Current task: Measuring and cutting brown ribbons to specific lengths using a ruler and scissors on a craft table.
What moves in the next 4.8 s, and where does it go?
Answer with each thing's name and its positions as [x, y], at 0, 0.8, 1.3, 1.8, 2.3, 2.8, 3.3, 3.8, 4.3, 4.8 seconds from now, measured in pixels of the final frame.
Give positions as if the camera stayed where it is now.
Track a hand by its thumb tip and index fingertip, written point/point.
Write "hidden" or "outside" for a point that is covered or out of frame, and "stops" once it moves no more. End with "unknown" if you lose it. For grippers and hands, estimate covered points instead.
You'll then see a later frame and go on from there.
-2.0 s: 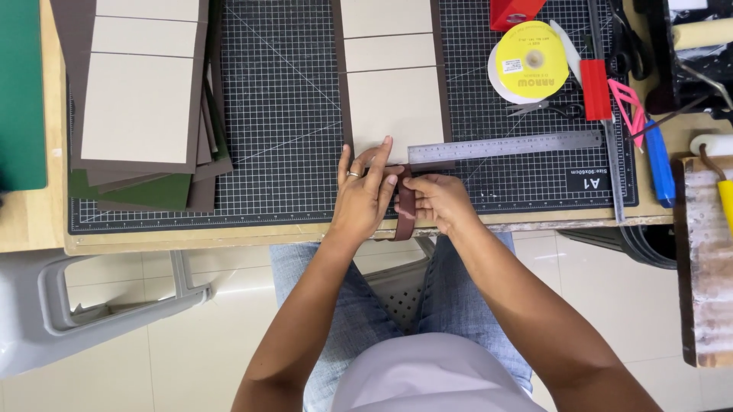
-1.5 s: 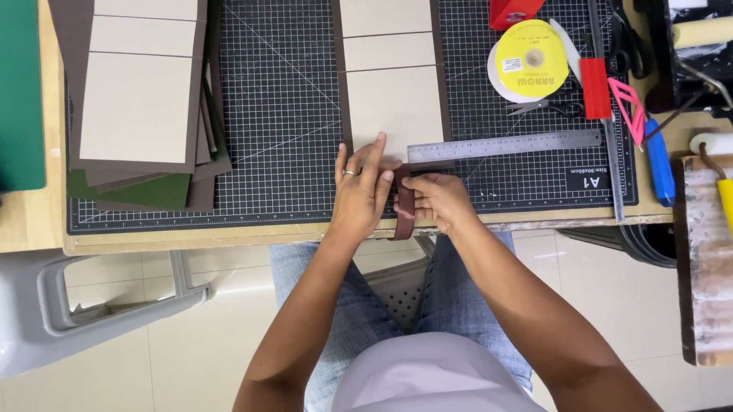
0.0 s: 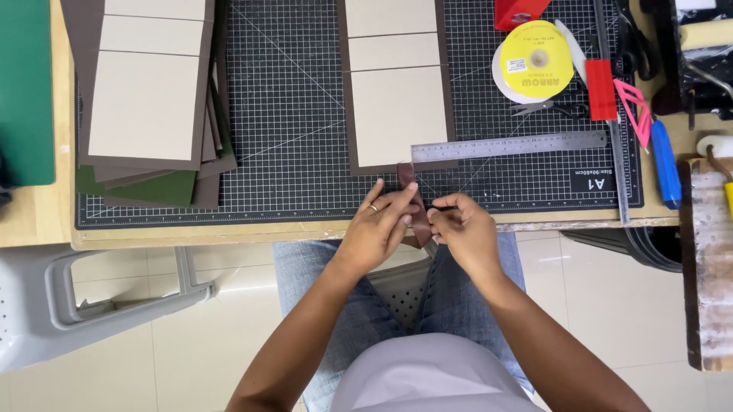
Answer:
left hand: [410, 215]/[414, 183] [419, 227]/[422, 194] [417, 226]/[419, 192] [418, 226]/[419, 193] [413, 230]/[405, 189] [410, 227]/[399, 185] [410, 227]/[398, 184] [411, 228]/[398, 185] [412, 228]/[397, 185] [389, 208]/[366, 162]
right hand: [430, 215]/[432, 205] [429, 172]/[415, 166] [430, 164]/[415, 158] [466, 154]/[460, 144] [537, 65]/[544, 56] outside outside [536, 0]/outside [535, 3]/[541, 9] [492, 101]/[495, 78]

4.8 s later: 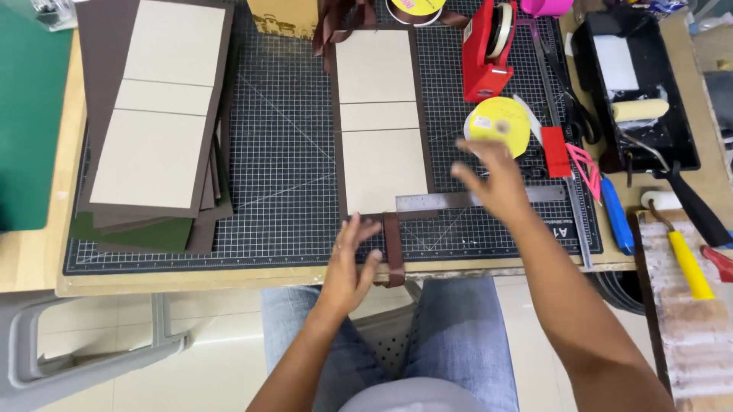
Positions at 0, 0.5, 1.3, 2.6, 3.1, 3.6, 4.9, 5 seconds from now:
short steel ruler: [481, 198] [485, 181] stops
piece of clear tape: hidden hidden [398, 225] [391, 211] [391, 211] [393, 212] [388, 211] [387, 212]
left hand: [376, 251]/[356, 209] [355, 224]/[335, 183] [383, 230]/[362, 166] [376, 213]/[354, 161] [375, 212]/[348, 160] [377, 214]/[351, 158] [377, 208]/[332, 165] [376, 209]/[333, 167]
right hand: [464, 158]/[465, 140] [441, 200]/[443, 175] [411, 248]/[407, 201] [403, 207]/[405, 204] [403, 207]/[406, 204] [401, 208]/[405, 204] [398, 207]/[418, 188] [399, 208]/[419, 188]

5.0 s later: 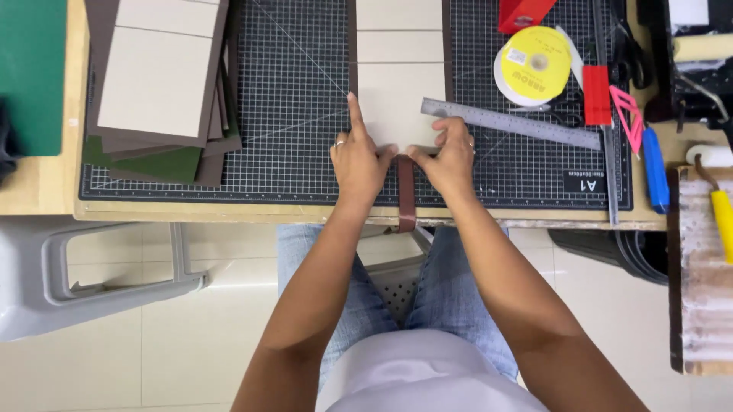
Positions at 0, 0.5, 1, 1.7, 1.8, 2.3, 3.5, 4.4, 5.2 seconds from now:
brown satin ribbon: [407, 203] [407, 206] [408, 203] [411, 204] [411, 204] [408, 206] [420, 185] [404, 166] [395, 144]
small black-handled scissors: [549, 111] [549, 111] [549, 111] [549, 111] [549, 111] [583, 114] [493, 239] [486, 208] [530, 203]
left hand: [392, 152]/[348, 102] [393, 154]/[345, 105] [395, 155]/[343, 104] [385, 243]/[378, 252] [387, 262]/[372, 277] [414, 263]/[407, 240] [405, 115]/[413, 97] [449, 208]/[424, 174] [448, 199]/[407, 156]
right hand: [416, 152]/[439, 131] [410, 156]/[435, 131] [420, 155]/[441, 130] [577, 117]/[574, 100] [572, 115]/[569, 97] [605, 132]/[613, 118] [461, 255]/[486, 228] [461, 213]/[500, 190] [475, 211]/[509, 189]

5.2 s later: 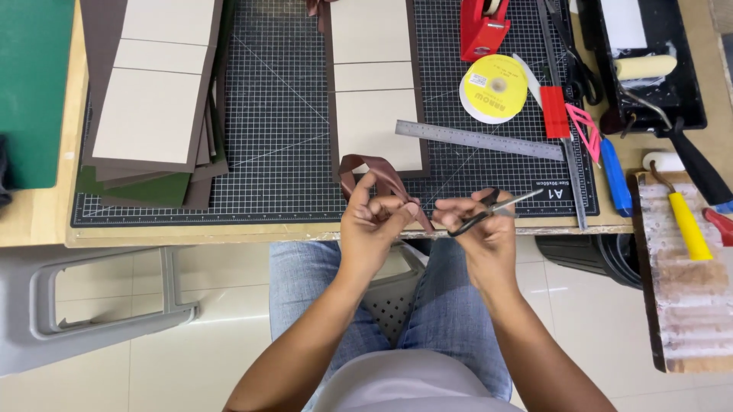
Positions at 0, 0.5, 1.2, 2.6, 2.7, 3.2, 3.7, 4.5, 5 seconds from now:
brown satin ribbon: [366, 162] [368, 161] [369, 156] [363, 159] [364, 160] [378, 167] [370, 179] [383, 231] [392, 218]
small black-handled scissors: [490, 209] [461, 199] [455, 196] [441, 239] [442, 242] [462, 261] [460, 259] [528, 198] [518, 157]
left hand: [417, 210]/[378, 173] [423, 216]/[376, 175] [421, 223]/[379, 175] [430, 210]/[381, 172] [433, 211]/[386, 171] [452, 227]/[406, 187] [455, 232]/[408, 190] [425, 343]/[426, 321] unknown
right hand: [441, 219]/[471, 197] [430, 225]/[455, 198] [433, 223]/[455, 199] [424, 259]/[429, 267] [425, 263]/[433, 273] [443, 280]/[450, 290] [443, 279]/[448, 290] [501, 211]/[536, 237] [512, 181]/[531, 182]

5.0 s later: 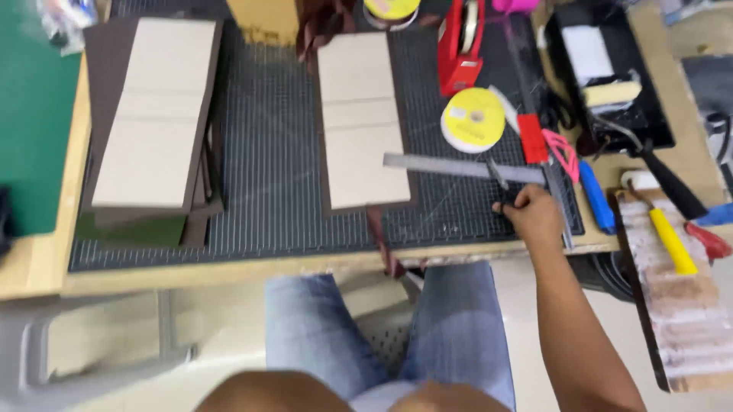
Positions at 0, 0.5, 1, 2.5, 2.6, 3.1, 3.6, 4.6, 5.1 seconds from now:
brown satin ribbon: [387, 254] [387, 254] [387, 254] hidden [159, 291] [279, 78] [272, 72] stops
brown satin ribbon: [313, 34] [313, 34] [313, 34] [341, 180] [445, 311] [408, 272] [402, 269] [407, 266] [405, 284]
short steel ruler: [464, 168] [464, 168] [488, 175] [520, 169] stops
small black-handled scissors: [504, 188] [513, 185] [542, 199] stops
brown cover board with cream panels: [360, 112] [360, 112] [360, 112] [318, 284] [332, 258] [372, 122] [370, 114] [366, 123] [366, 123]
right hand: [501, 210]/[520, 210] [510, 209]/[513, 203] [465, 174]/[464, 166] [362, 267]/[350, 253] [374, 231]/[351, 201] [399, 119]/[405, 108] [393, 106]/[403, 99] [411, 303]/[436, 270] [425, 339]/[428, 333]

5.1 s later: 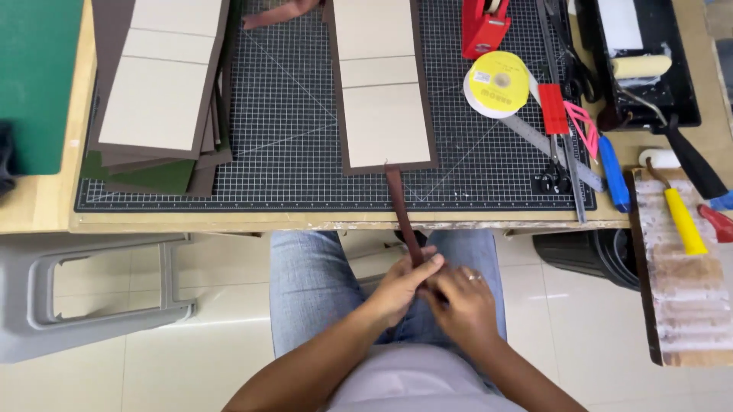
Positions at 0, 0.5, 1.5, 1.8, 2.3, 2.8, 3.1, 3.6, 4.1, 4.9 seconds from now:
brown satin ribbon: [409, 235] [418, 215] [396, 163] [418, 180] [411, 171] [395, 161] [393, 161] [378, 158] [378, 157] [383, 143]
left hand: [441, 256]/[436, 249] [446, 219]/[454, 192] [453, 215]/[452, 180] [446, 209]/[438, 184] [443, 208]/[425, 169] [436, 198]/[419, 164] [438, 204]/[419, 165] [436, 203]/[421, 171] [435, 204]/[419, 183] [439, 184]/[412, 134]
right hand: [424, 291]/[427, 285] [447, 252]/[438, 232] [454, 219]/[455, 206] [449, 216]/[453, 204] [444, 216]/[440, 208] [440, 219]/[441, 217] [444, 209]/[439, 215] [441, 212]/[437, 216] [445, 212]/[440, 211] [545, 184]/[561, 185]

